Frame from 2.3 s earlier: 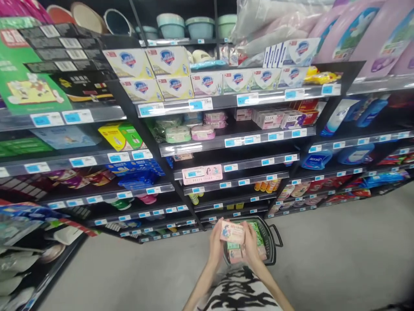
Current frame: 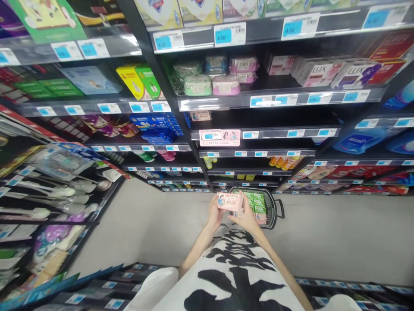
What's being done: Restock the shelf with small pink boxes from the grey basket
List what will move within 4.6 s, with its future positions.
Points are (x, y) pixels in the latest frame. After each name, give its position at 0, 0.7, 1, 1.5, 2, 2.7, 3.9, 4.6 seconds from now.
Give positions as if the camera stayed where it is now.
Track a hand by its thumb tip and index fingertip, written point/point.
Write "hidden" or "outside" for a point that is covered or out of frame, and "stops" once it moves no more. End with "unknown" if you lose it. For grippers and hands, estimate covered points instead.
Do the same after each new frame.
small pink box: (230, 201) (232, 210) (227, 209) (224, 208) (225, 204) (237, 196) (243, 207) (235, 194)
left hand: (221, 195)/(223, 194) (225, 203)/(239, 204) (217, 201)/(230, 202) (215, 201)/(228, 200) (215, 197)/(229, 197) (236, 207)/(226, 192) (249, 218)/(246, 208) (242, 195)/(238, 184)
right hand: (229, 215)/(238, 192) (231, 213)/(230, 198) (226, 216)/(227, 199) (225, 217)/(226, 200) (226, 213)/(227, 197) (247, 191)/(239, 191) (248, 192)/(246, 201) (248, 192)/(247, 193)

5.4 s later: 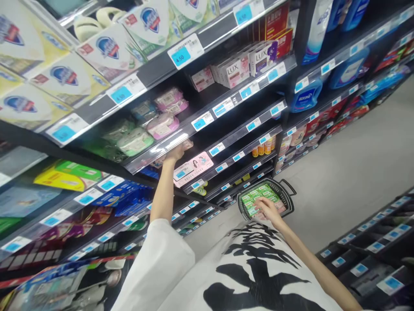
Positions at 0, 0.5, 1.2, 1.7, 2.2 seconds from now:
right hand: (256, 201)/(256, 203) (252, 206)/(252, 208) (265, 221)/(266, 224) (249, 216)/(251, 218) (271, 199)/(273, 201)

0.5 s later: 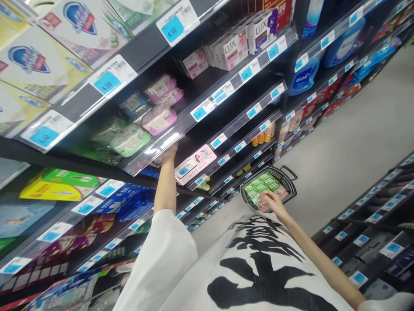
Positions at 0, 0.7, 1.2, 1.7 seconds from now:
right hand: (261, 195)/(261, 197) (274, 209)/(275, 211) (258, 206)/(260, 207) (278, 187)/(280, 188)

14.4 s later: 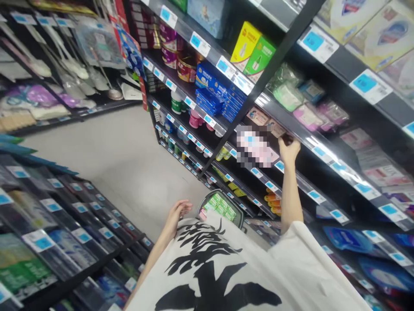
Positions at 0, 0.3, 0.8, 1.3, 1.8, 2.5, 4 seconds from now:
small pink box: (277, 130) (270, 124) (270, 124) hidden hidden hidden hidden
left hand: (188, 202)/(189, 202) (195, 200)/(195, 201) (216, 211)/(216, 214) (198, 225)/(198, 226) (204, 222)/(205, 219) (200, 218)/(203, 217) unknown
right hand: (280, 143)/(283, 139) (257, 191)/(258, 190) (223, 242)/(220, 243) (194, 239)/(197, 247) (188, 244)/(192, 254) (200, 241)/(202, 249) (218, 229)/(217, 232)

